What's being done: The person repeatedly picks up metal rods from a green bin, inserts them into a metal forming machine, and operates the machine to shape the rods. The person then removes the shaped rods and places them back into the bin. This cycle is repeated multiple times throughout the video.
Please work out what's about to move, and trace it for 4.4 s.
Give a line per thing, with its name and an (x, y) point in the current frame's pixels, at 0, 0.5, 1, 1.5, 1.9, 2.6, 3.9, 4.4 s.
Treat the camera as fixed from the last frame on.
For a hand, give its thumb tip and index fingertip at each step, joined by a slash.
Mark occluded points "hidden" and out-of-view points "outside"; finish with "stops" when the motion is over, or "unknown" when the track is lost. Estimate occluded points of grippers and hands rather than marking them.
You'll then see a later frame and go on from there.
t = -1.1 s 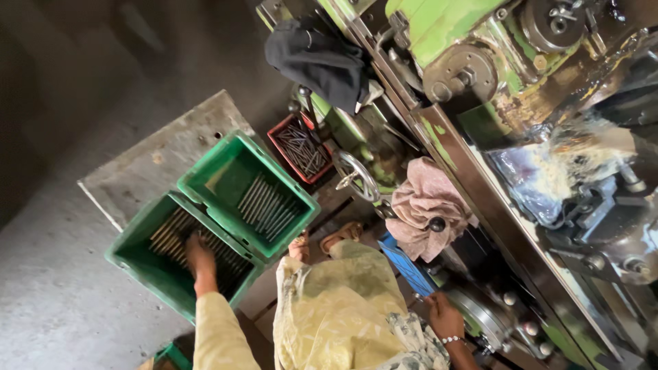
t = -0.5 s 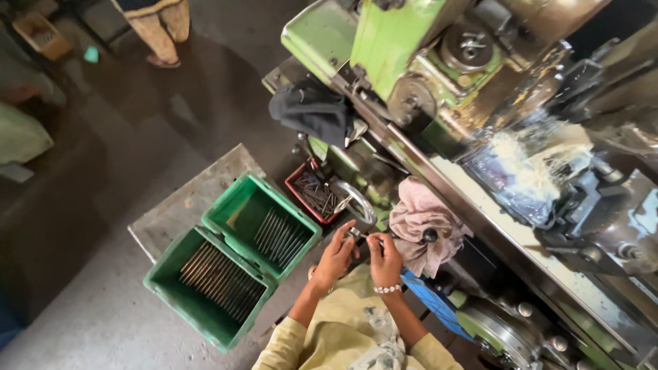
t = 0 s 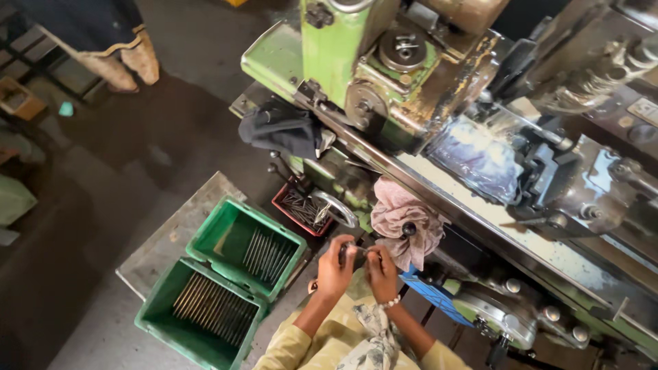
steel rod: hidden (352, 267) (410, 250) (472, 232) (506, 197) (549, 155) (516, 140) (521, 136)
small metal clamp collar: (344, 250) (386, 235) (434, 219) (490, 199) (520, 187) hidden (491, 121) (493, 121)
small metal tightening key: hidden hidden hidden (527, 223) (558, 219) outside hidden hidden
tailstock lever with black knob: (637, 180) (637, 180) (637, 180) (637, 180) (637, 180) (637, 180) outside outside
left hand: (353, 248)/(350, 240) (370, 322)/(389, 323) (475, 274)/(472, 258) (511, 209)/(497, 210) (539, 210)/(523, 207) (561, 136)/(556, 136) (507, 119)/(507, 119) (511, 115)/(512, 117)
right hand: (372, 252)/(367, 254) (375, 315)/(369, 316) (463, 267)/(458, 277) (530, 224)/(527, 220) (553, 214)/(560, 216) outside outside outside

